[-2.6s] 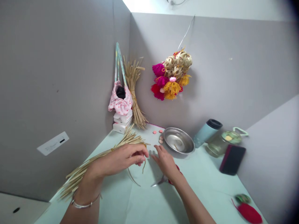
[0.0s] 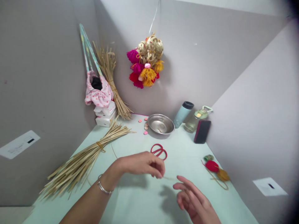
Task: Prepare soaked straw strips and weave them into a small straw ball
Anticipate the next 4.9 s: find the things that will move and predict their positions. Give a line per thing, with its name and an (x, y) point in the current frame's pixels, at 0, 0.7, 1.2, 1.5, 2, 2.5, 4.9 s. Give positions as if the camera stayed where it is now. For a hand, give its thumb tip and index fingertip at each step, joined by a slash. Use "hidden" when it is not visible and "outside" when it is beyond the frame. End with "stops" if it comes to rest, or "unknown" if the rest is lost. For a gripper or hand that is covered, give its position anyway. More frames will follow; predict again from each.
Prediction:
tied bundle of straw strips: (86, 158) (86, 158) (86, 158) (86, 158) (92, 153) (88, 150) (101, 141)
left hand: (162, 178)/(161, 178) (164, 186)/(163, 185) (114, 136)/(112, 137) (108, 141)/(108, 136) (106, 143)/(107, 135) (103, 138)/(109, 135) (117, 136)/(118, 132)

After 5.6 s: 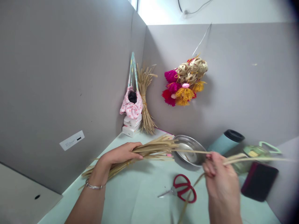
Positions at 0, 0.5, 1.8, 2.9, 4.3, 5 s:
tied bundle of straw strips: (128, 158) (123, 157) (113, 160) stops
small bunch of straw strips: (222, 162) (244, 181) (201, 168) (177, 154) (220, 161) (192, 154)
left hand: (143, 158)/(143, 155) (139, 150)/(140, 146) (198, 205)/(199, 181) (174, 159)/(177, 164) (162, 158)/(162, 150) (163, 169)/(165, 166)
right hand: (212, 153)/(213, 158) (234, 159)/(236, 163) (205, 154)/(204, 154) (188, 154)/(181, 151) (233, 160)/(230, 163) (206, 159)/(200, 160)

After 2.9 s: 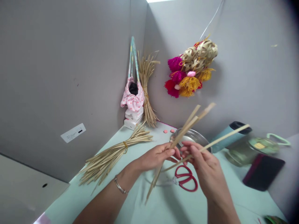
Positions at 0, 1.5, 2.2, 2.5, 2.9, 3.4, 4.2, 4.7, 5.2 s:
small bunch of straw strips: (180, 146) (224, 153) (195, 146) stops
left hand: (177, 150)/(180, 156) (164, 150)/(164, 142) (165, 160)/(167, 158) stops
right hand: (192, 145)/(184, 143) (238, 152)/(235, 154) (209, 150)/(203, 152) (208, 149)/(204, 152) (207, 149)/(205, 152) (207, 148)/(204, 153) (205, 148)/(203, 152) (204, 148)/(202, 151) (200, 148)/(202, 152)

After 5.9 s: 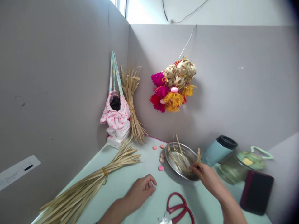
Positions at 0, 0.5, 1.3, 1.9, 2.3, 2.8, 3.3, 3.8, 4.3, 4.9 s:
small bunch of straw strips: (186, 167) (187, 164) (187, 173) (187, 173) (186, 173) (185, 171) (186, 170) (186, 171) (184, 169) (184, 169)
right hand: (190, 166)/(192, 171) (194, 162)/(194, 167) (196, 169)/(195, 174) (195, 165)/(195, 166) (195, 164)/(194, 166) (195, 166)/(195, 169) (198, 165)/(197, 168) (196, 166)/(197, 170) (193, 171)/(192, 173) (192, 171)/(191, 174)

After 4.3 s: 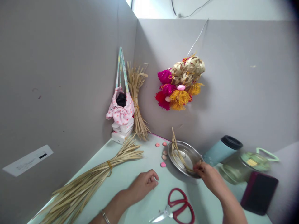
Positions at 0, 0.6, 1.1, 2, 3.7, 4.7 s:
red-handled scissors: (174, 208) (174, 208) (174, 208) (174, 208) (174, 208) (222, 215)
small bunch of straw strips: (186, 166) (186, 166) (203, 162) (208, 166) (193, 155) (159, 149)
left hand: (157, 184)/(158, 182) (157, 184)/(159, 183) (171, 183)/(171, 182) (186, 150)/(184, 151) (179, 155)/(186, 156) (158, 140)/(160, 142)
right hand: (196, 169)/(194, 171) (194, 169)/(193, 171) (225, 169)/(222, 169) (237, 177)/(232, 176) (241, 168)/(234, 166) (216, 214)/(208, 206)

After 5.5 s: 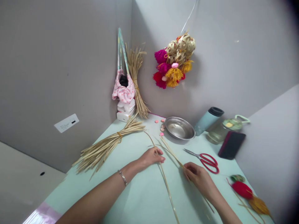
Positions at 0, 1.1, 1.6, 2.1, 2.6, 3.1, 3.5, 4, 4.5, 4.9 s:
small bunch of straw strips: (180, 164) (199, 175) hidden hidden hidden hidden hidden hidden hidden hidden
single straw strip: (164, 174) (154, 181) (155, 165) (155, 169) (153, 172) stops
single straw strip: hidden hidden (165, 166) (157, 171) stops
straw strip with curled tip: hidden (180, 167) (180, 167) (180, 167) (180, 167) (194, 166) (153, 165) (128, 152) (138, 165) (154, 175)
left hand: (167, 159)/(163, 155) (157, 179)/(160, 167) (152, 179)/(160, 175) (150, 177)/(162, 174) (152, 179)/(161, 178) (156, 180)/(161, 173) (156, 157)/(156, 160) (133, 143)/(133, 145) (141, 164)/(138, 165) (155, 169)/(151, 167)
right hand: (184, 168)/(183, 172) (203, 178)/(202, 180) (172, 173)/(171, 175) (169, 171)/(167, 174) unknown

